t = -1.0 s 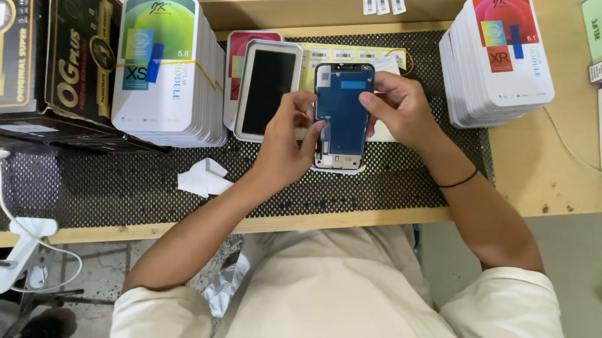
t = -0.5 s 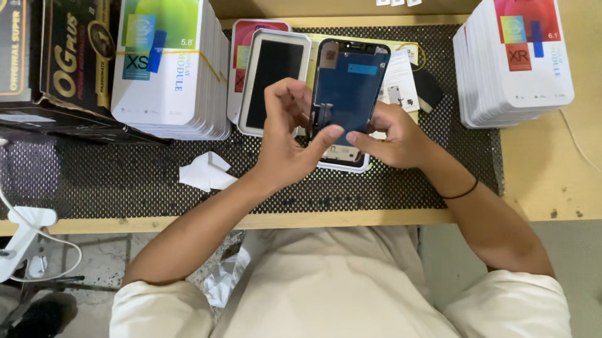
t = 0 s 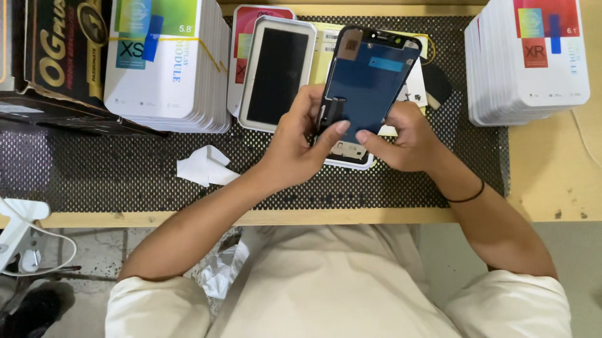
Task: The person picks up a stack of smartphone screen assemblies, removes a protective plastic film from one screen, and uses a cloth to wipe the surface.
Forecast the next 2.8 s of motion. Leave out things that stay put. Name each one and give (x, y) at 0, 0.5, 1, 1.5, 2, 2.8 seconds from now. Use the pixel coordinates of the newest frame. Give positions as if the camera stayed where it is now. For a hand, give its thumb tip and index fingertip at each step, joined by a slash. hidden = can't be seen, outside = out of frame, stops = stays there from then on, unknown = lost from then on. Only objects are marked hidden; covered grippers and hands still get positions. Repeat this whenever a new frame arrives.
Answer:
phone screen assembly with blue backing: (366, 92) (293, 55) (310, 65) (365, 76) (376, 75) (390, 85)
white tray with black foam insert: (352, 161) (354, 107) (431, 64) (440, 70) stops
left hand: (342, 124)/(337, 98) (291, 93)/(278, 67) (304, 100)/(294, 77) (331, 113)/(324, 81) (325, 110)/(329, 117) (328, 119)/(337, 127)
right hand: (360, 133)/(352, 120) (328, 162)/(325, 144) (385, 112)/(379, 90) (373, 124)/(364, 98) (389, 114)/(381, 83) (363, 122)/(391, 76)

